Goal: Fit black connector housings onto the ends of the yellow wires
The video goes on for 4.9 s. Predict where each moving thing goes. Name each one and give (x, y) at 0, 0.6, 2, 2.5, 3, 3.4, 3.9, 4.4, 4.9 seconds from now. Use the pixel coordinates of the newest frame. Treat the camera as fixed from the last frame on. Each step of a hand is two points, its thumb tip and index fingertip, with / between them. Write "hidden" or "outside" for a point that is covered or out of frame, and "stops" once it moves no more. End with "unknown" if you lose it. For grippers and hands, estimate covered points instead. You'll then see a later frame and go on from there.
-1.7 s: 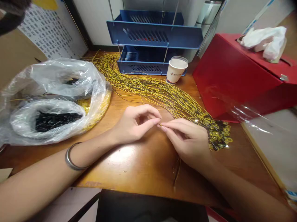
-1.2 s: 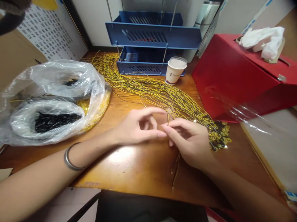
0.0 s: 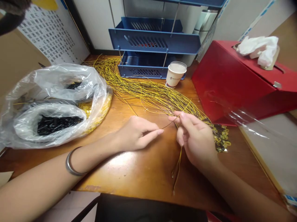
yellow and black wire pair: (171, 123) (168, 121) (168, 128) (170, 123) (166, 121) (170, 121) (170, 124) (167, 125) (178, 117)
left hand: (161, 134)/(151, 142) (159, 131)/(148, 139) (160, 131)/(144, 139) (159, 129)/(148, 136) (158, 125)/(144, 134) (160, 131)/(147, 138) (160, 130)/(151, 137) (160, 131)/(154, 137) (160, 128)/(156, 133)
right hand: (179, 113)/(173, 114) (189, 107)/(179, 112) (191, 111)/(183, 118) (190, 111)/(180, 114) (170, 116)/(160, 118) (180, 111)/(170, 114) (177, 114)/(168, 119) (169, 118)/(164, 127) (171, 118)/(166, 117)

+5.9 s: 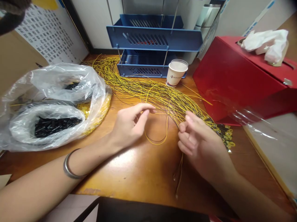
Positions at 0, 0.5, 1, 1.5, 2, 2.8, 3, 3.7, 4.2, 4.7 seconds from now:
yellow and black wire pair: (166, 126) (162, 122) (166, 130) (166, 130) (166, 130) (167, 130) (168, 130) (166, 131) (167, 130) (162, 140)
left hand: (149, 112)/(154, 110) (159, 138)/(162, 138) (164, 139)/(156, 137) (164, 133)/(165, 143) (163, 135)/(163, 142) (163, 136)/(160, 143) (164, 137)/(160, 144) (163, 135)/(161, 141) (163, 137)/(160, 143) (163, 127)/(161, 134)
right hand: (184, 117)/(187, 114) (169, 125)/(163, 128) (170, 123)/(167, 130) (167, 128)/(164, 134) (166, 128)/(166, 135) (172, 125)/(170, 130) (174, 123)/(170, 127) (167, 127)/(167, 137) (171, 125)/(170, 135) (163, 132)/(166, 143)

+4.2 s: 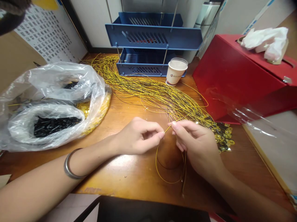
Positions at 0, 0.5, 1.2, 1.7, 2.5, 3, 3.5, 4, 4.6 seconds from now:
yellow and black wire pair: (167, 129) (162, 139) (157, 153) (156, 154) (157, 154) stops
left hand: (164, 136)/(161, 142) (164, 125)/(161, 133) (165, 127)/(163, 132) (166, 127)/(164, 132) (166, 126)/(163, 132) (164, 128)/(161, 134) (165, 129)/(161, 134) (165, 129)/(162, 134) (167, 130)/(164, 134)
right hand: (171, 124)/(171, 133) (163, 131)/(166, 142) (156, 143)/(160, 153) (155, 147)/(162, 157) (154, 148)/(161, 156) (154, 146)/(163, 155) (154, 145)/(162, 155) (156, 145)/(164, 155) (158, 140)/(161, 147)

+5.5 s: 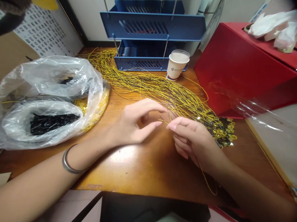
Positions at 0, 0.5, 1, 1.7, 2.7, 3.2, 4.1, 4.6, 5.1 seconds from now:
yellow and black wire pair: (198, 162) (199, 161) (197, 170) (194, 167) (193, 169) (194, 169) (194, 171) (196, 170) (197, 171)
left hand: (161, 123)/(166, 114) (160, 127)/(166, 127) (164, 124)/(161, 128) (164, 120)/(161, 126) (162, 126)/(158, 131) (164, 121)/(158, 133) (165, 123)/(156, 135) (167, 123)/(158, 137) (161, 121)/(147, 127)
right hand: (169, 125)/(171, 133) (168, 128)/(174, 135) (169, 125)/(169, 128) (167, 126)/(167, 130) (168, 128)/(166, 131) (170, 126)/(165, 128) (168, 127)/(166, 130) (165, 127)/(163, 129) (168, 127)/(167, 128)

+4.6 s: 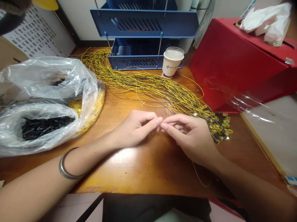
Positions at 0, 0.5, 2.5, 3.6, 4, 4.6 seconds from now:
yellow and black wire pair: (194, 165) (195, 166) (195, 168) (194, 156) stops
small black connector housing: hidden hidden (86, 94) (164, 109) stops
left hand: (164, 121)/(156, 135) (157, 118)/(144, 125) (92, 91)/(93, 90) (164, 109)/(166, 107) (165, 107)/(162, 109) (168, 112)/(166, 108)
right hand: (162, 125)/(160, 127) (165, 125)/(164, 125) (166, 123)/(164, 125) (172, 116)/(173, 121) stops

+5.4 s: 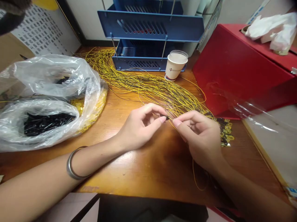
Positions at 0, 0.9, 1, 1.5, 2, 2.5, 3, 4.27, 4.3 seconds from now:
yellow and black wire pair: (193, 164) (192, 164) (192, 164) (192, 165) (189, 163) (186, 164) (186, 163) (191, 163) (191, 163)
left hand: (168, 119)/(166, 116) (167, 122)/(169, 119) (167, 123)/(169, 119) (165, 123)/(169, 121) (163, 118)/(165, 115) stops
right hand: (174, 121)/(175, 126) (173, 122)/(175, 127) (173, 122)/(174, 127) (172, 123)/(173, 127) (170, 120)/(170, 121) (171, 119)/(171, 122) (171, 119)/(171, 122) (171, 120)/(172, 118) (171, 120)/(172, 118)

